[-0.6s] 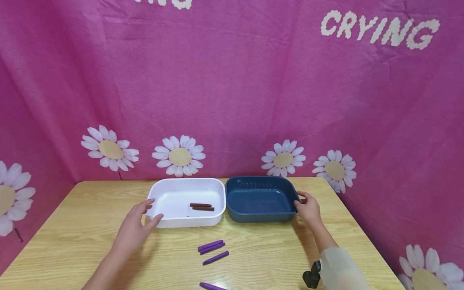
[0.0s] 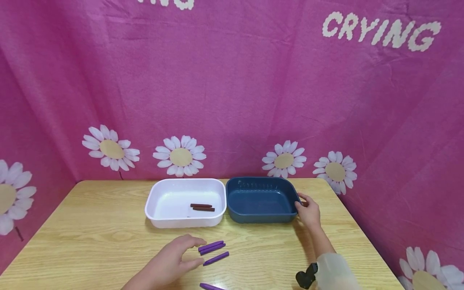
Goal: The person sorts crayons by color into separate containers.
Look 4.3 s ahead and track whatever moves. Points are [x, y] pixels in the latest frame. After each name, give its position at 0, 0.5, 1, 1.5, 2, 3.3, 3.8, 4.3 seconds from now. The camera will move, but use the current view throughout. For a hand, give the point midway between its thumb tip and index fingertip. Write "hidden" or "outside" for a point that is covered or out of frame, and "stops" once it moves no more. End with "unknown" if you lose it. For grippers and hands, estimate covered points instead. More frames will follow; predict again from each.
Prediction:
purple crayon: [212, 287] [212, 287] [215, 287] [217, 287] [219, 287] [224, 230] [229, 220] [232, 209]
left hand: [210, 247] [223, 277] [224, 286] [223, 287] [223, 285] [225, 228] [231, 218] [234, 209]

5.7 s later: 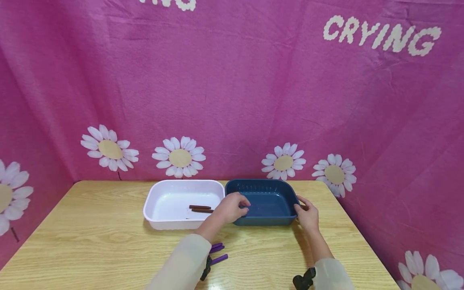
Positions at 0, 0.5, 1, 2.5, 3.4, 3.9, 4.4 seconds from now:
left hand: [251, 206] [250, 206] [247, 207] [228, 219] [214, 254] [213, 261] [214, 260]

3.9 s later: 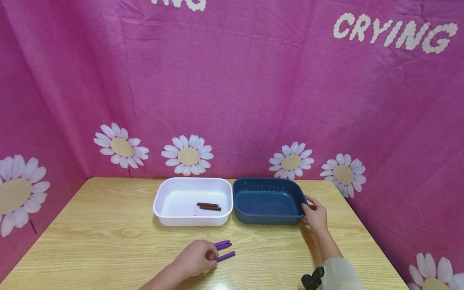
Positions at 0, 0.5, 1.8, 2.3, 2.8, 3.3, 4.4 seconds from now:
purple crayon: [224, 257] [224, 257] [227, 246] [229, 236] [232, 228] [237, 214] [249, 195]
left hand: [221, 258] [221, 257] [223, 246] [226, 237] [230, 228] [235, 215] [248, 196]

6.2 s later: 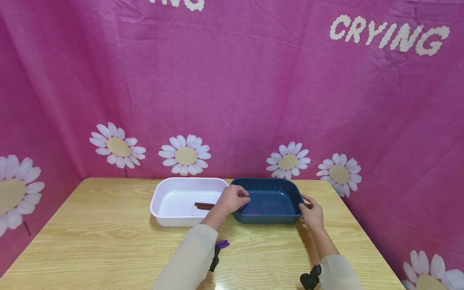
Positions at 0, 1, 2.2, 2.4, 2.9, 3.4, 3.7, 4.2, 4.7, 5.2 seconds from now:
left hand: [252, 196] [246, 197] [238, 210] [236, 217] [226, 236] [217, 246] stops

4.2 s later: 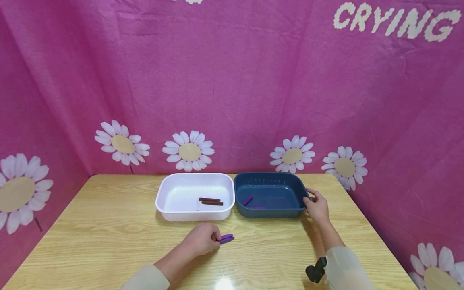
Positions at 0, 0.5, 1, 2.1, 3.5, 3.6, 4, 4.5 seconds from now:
purple crayon: [226, 240] [225, 241] [225, 242] [231, 218] [244, 186] [244, 186] [248, 188] [254, 191]
left hand: [223, 239] [222, 240] [221, 242] [229, 219] [242, 188] [242, 188] [245, 190] [252, 191]

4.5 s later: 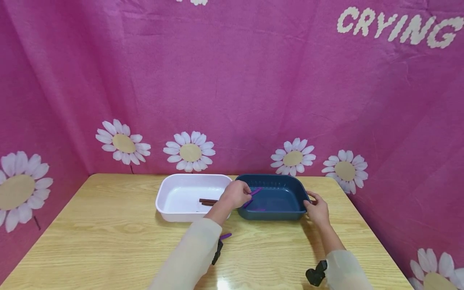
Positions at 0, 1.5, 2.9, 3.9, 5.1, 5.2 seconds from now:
purple crayon: [254, 193] hidden hidden [241, 200] stops
left hand: [252, 193] [255, 195] [248, 204] [237, 216] [219, 236] [219, 237]

